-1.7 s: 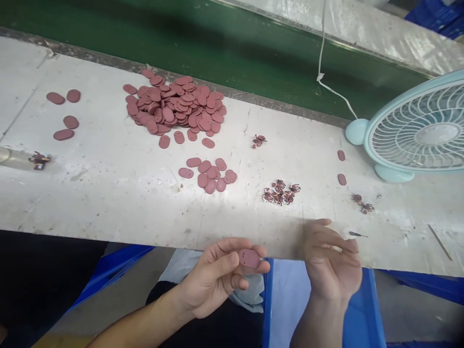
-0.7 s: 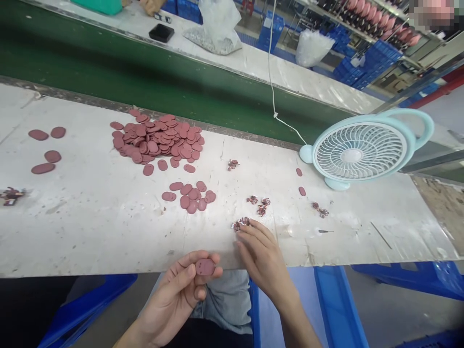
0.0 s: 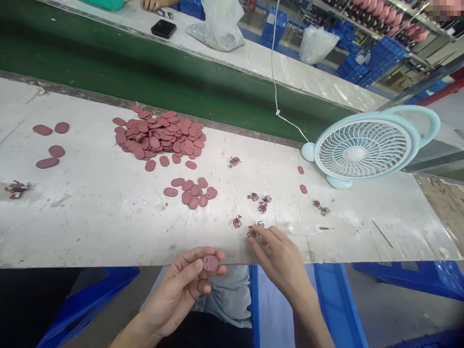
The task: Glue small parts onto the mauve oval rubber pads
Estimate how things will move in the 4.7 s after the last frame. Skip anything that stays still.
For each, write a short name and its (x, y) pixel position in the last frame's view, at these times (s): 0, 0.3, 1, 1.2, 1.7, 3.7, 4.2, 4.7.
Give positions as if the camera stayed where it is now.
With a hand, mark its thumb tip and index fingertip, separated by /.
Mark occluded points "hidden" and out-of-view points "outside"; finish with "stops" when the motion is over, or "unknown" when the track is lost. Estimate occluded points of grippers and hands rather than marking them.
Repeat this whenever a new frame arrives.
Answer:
mauve oval rubber pad: (210, 263) (211, 263) (229, 270) (231, 269) (233, 267) (257, 273) (259, 272) hidden
small maroon metallic part: (253, 233) (252, 234) (237, 271) (238, 269) (237, 267) (259, 272) (260, 271) (281, 267)
left hand: (206, 259)/(215, 251) (206, 260)/(215, 251) (225, 279)/(225, 264) (228, 278)/(224, 267) (228, 274)/(227, 277) unknown
right hand: (255, 239)/(252, 229) (253, 237)/(251, 233) (236, 277)/(235, 268) (238, 278)/(237, 270) (240, 270)/(240, 269) (257, 273)/(258, 271) (258, 271)/(259, 270) (341, 248)/(307, 231)

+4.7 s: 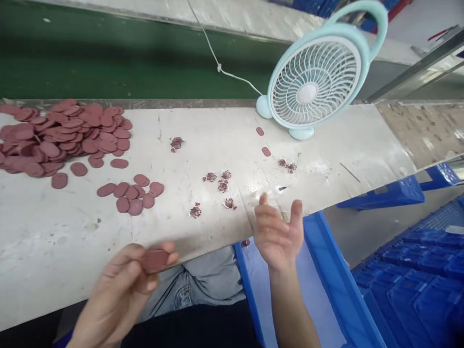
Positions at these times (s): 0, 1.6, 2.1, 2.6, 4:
mauve oval rubber pad: (154, 260) hidden hidden hidden (177, 258)
clear needle-tip glue bottle: (265, 194) (265, 194) (265, 194) (265, 194) (224, 266)
right hand: (302, 203)/(264, 198) (252, 243)/(251, 243) (247, 239)/(247, 236) (262, 240)/(257, 238) (207, 270)/(201, 245)

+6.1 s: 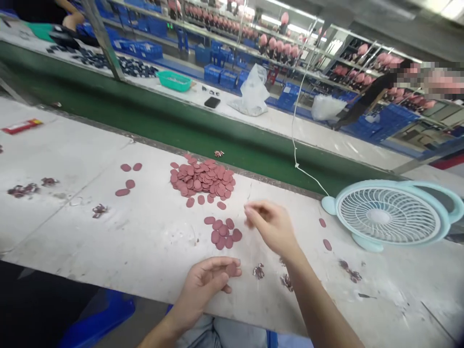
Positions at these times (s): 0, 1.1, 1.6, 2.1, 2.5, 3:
mauve oval rubber pad: (231, 270) (235, 272) (230, 273) (244, 303) (251, 312) (259, 324)
small maroon metallic part: (286, 281) (286, 281) (284, 287) (285, 289) (287, 333) (265, 327)
small maroon metallic part: (219, 154) (276, 232) stops
left hand: (229, 274)/(235, 264) (231, 276)/(236, 266) (228, 274)/(230, 264) (241, 304)/(243, 293) (248, 319)/(251, 304) (259, 335)/(255, 324)
right hand: (248, 209)/(245, 211) (283, 238)/(274, 233) (293, 297)/(281, 280) (284, 288)/(283, 280) (285, 331)/(285, 320) (267, 333)/(266, 328)

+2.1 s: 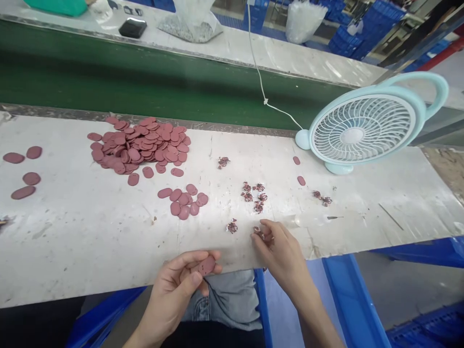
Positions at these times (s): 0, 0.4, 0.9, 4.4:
mauve oval rubber pad: (207, 266) (217, 270) (225, 279) hidden
small maroon metallic part: (260, 233) (254, 274) (232, 276) hidden
left hand: (202, 269)/(207, 256) (214, 278)/(218, 262) (225, 289)/(221, 280) (170, 276)/(188, 261)
right hand: (257, 234)/(257, 226) (251, 277)/(250, 268) (231, 286)/(230, 282) (353, 255)/(316, 245)

